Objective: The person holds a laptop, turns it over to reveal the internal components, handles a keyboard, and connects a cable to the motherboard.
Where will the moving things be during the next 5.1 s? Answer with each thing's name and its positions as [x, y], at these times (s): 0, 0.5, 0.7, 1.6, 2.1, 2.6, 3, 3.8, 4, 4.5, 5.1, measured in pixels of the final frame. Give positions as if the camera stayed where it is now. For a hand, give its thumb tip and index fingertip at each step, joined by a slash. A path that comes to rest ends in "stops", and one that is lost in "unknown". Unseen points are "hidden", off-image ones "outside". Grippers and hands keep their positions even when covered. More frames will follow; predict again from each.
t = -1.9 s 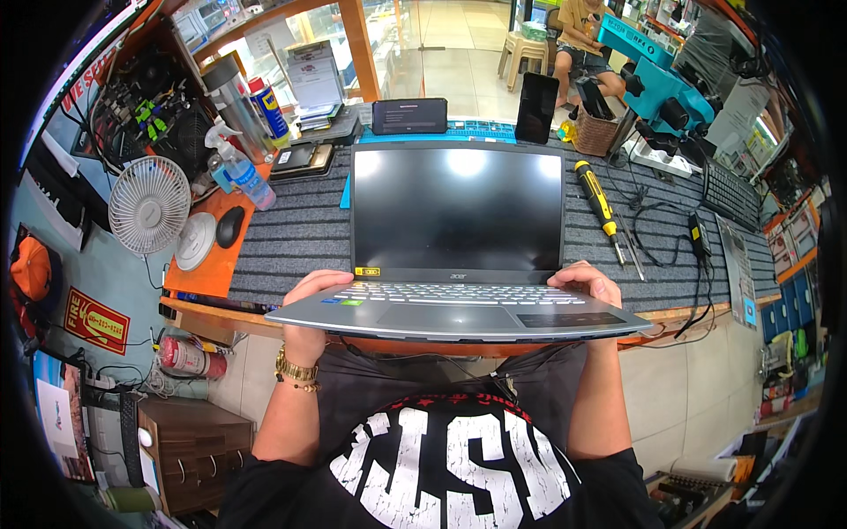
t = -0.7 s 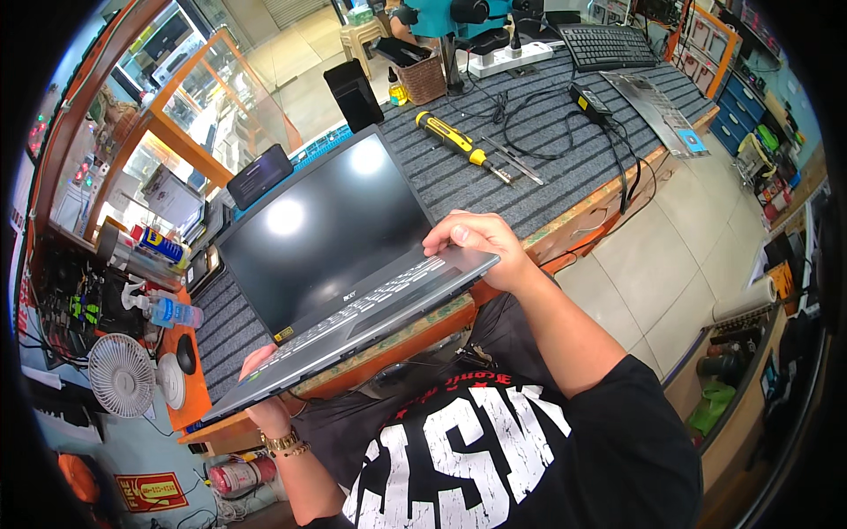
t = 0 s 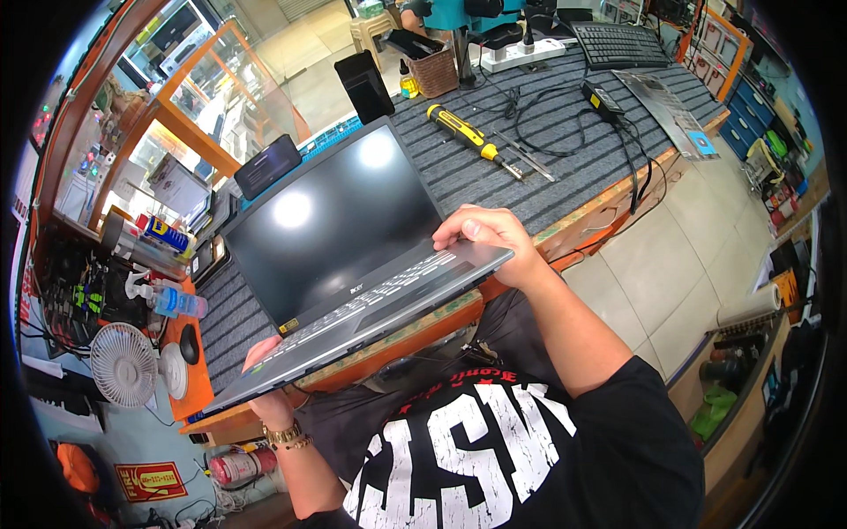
silver Acer laptop: [347, 267] [347, 266] [347, 266] [348, 266] [346, 267] [349, 266] [345, 270] [351, 269] [352, 270] [352, 287] [343, 301]
left hand: [248, 371]/[273, 346] [242, 372]/[273, 346] [241, 371]/[274, 346] [244, 370]/[275, 348] [241, 371]/[275, 348] [247, 370]/[274, 345] [262, 367]/[280, 341] [265, 369]/[277, 344] [270, 367]/[275, 347] [278, 368]/[273, 352] [276, 382]/[271, 366]

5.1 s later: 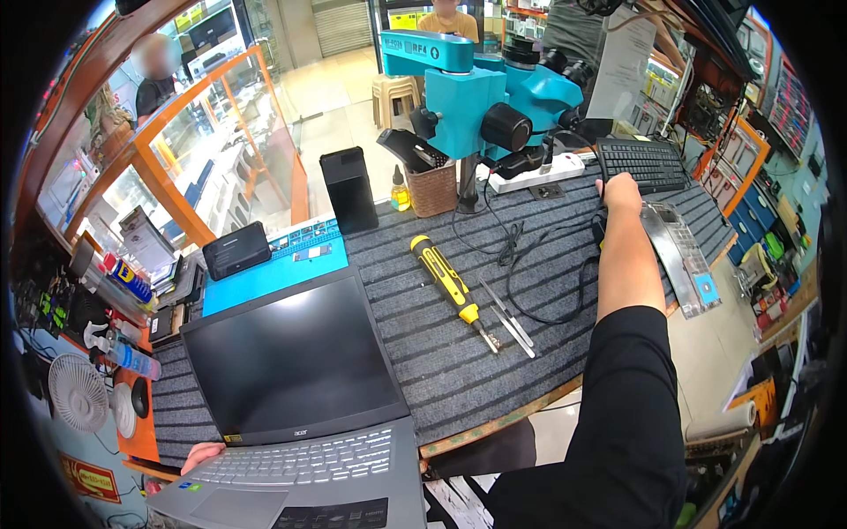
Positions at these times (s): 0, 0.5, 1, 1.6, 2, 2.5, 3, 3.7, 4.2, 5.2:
silver Acer laptop: [294, 407] [294, 402] [290, 406] [291, 405] [291, 405] [291, 405] [293, 403] [292, 407] [306, 402] [301, 377]
black external keyboard: [642, 165] [653, 180] [653, 183] [654, 182] [656, 182] [658, 182] [662, 183] [652, 178] [670, 179] [604, 396]
left hand: [218, 469]/[215, 449] [216, 463]/[216, 446] [212, 464]/[213, 449] [213, 463]/[211, 448] [213, 464]/[212, 449] [211, 463]/[211, 449] [212, 462]/[214, 447] [213, 470]/[216, 454] [225, 465]/[223, 445] [191, 450]/[227, 436]
right hand: [603, 183]/[625, 183] [625, 189]/[632, 185] [626, 191]/[630, 194] [625, 185]/[625, 189] [624, 182]/[627, 182] [627, 176]/[631, 176] [645, 170]/[656, 175] [633, 177]/[635, 176] [688, 195]/[683, 189] [610, 450]/[625, 394]

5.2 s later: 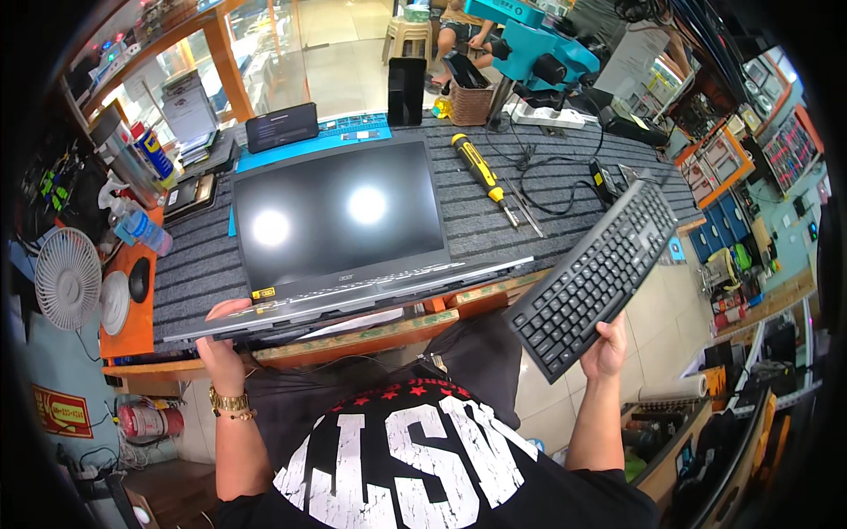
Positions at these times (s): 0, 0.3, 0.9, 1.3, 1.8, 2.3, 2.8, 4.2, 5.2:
silver Acer laptop: [340, 238] [338, 238] [336, 239] [337, 239] [331, 240] [330, 243] [332, 249] [305, 245] [310, 246]
black external keyboard: [596, 278] [546, 282] [524, 287] [520, 283] [517, 277] [522, 269] stops
black USB cable: hidden [571, 168] [571, 168] [571, 168] [571, 168] [598, 188] [570, 163] [524, 242] [504, 242]
left hand: [206, 319]/[243, 308] [203, 317]/[239, 307] [194, 322]/[230, 305] [195, 320]/[234, 305] [190, 324]/[229, 307] [196, 324]/[232, 310] [216, 324]/[239, 310] [174, 328]/[213, 312] [177, 330]/[216, 314]
right hand: [600, 328]/[609, 287] [558, 337]/[563, 294] [531, 337]/[536, 301] [530, 329]/[530, 297] [538, 313]/[524, 302] [637, 213]/[640, 218] [634, 152]/[631, 151] [489, 272]/[492, 269] [495, 253]/[492, 250]

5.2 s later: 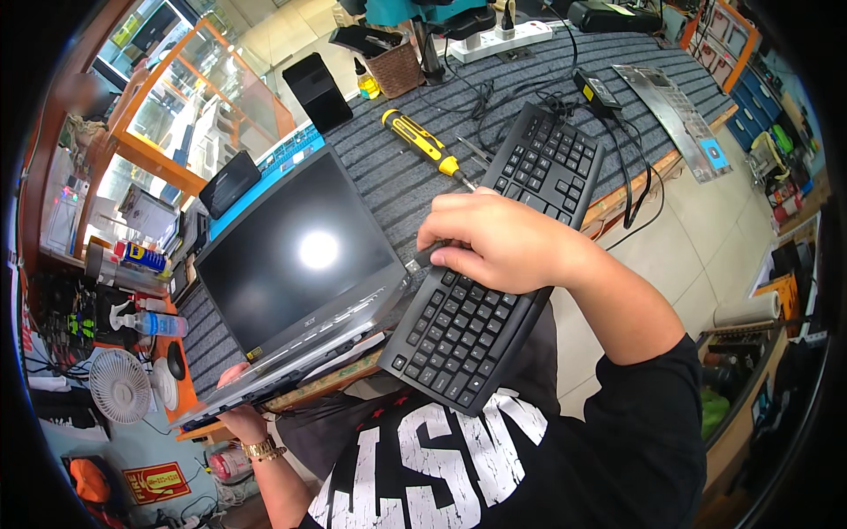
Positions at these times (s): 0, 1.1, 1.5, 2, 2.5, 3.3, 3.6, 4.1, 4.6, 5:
silver Acer laptop: [299, 282] [302, 282] [304, 282] [304, 284] [308, 283] [315, 292] stops
black USB cable: [437, 247] [424, 273] [420, 274] [421, 279] [438, 271] [478, 102] stops
left hand: [208, 398]/[237, 373] [211, 396]/[239, 371] [214, 396]/[242, 369] [221, 393]/[245, 370] [223, 389]/[248, 372] [251, 388]/[247, 368] stops
right hand: [441, 258]/[439, 253] [438, 283]/[439, 276] [434, 278]/[430, 274] [435, 279]/[429, 275] [441, 279]/[434, 257] [546, 166]/[549, 144] stops

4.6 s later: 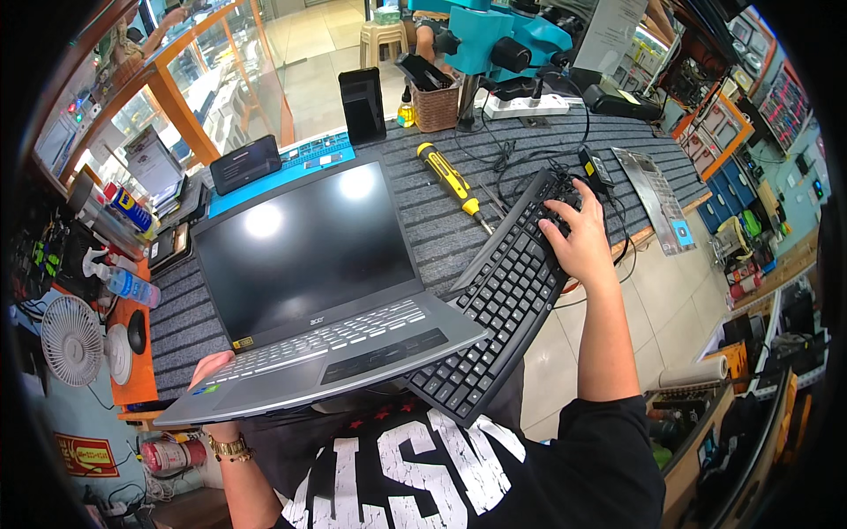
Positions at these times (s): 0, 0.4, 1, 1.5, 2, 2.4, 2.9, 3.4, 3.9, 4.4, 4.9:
black USB cable: [506, 157] [506, 157] [546, 166] [535, 154] [514, 151] [516, 160] stops
right hand: [548, 226]/[554, 205] [548, 225]/[554, 204] [568, 201]/[570, 186] [557, 155]/[555, 145] [554, 160]/[538, 140] [574, 207]/[555, 202] [575, 212]/[555, 202] [574, 214]/[555, 204] [572, 213]/[554, 205] [568, 211]/[555, 204] [564, 214]/[555, 207]

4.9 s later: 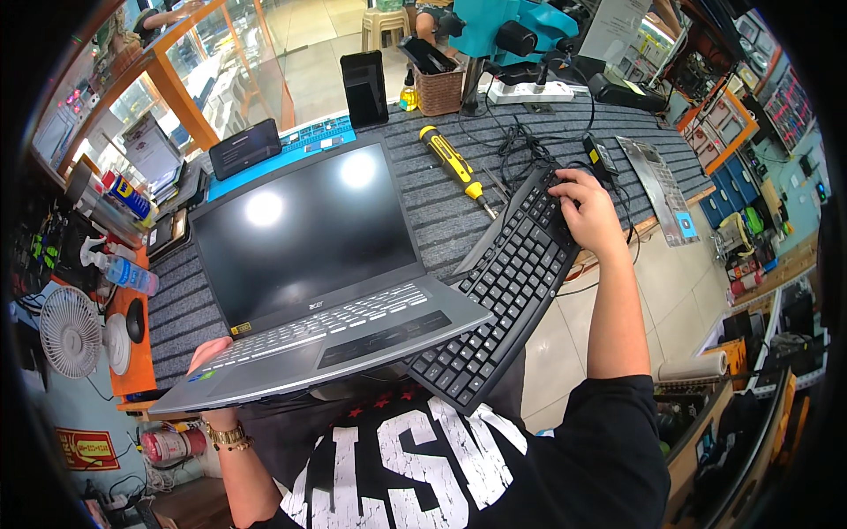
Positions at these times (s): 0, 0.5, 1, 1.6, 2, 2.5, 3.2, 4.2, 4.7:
black USB cable: [520, 145] [520, 145] [520, 145] [456, 277] [453, 279] [448, 279] stops

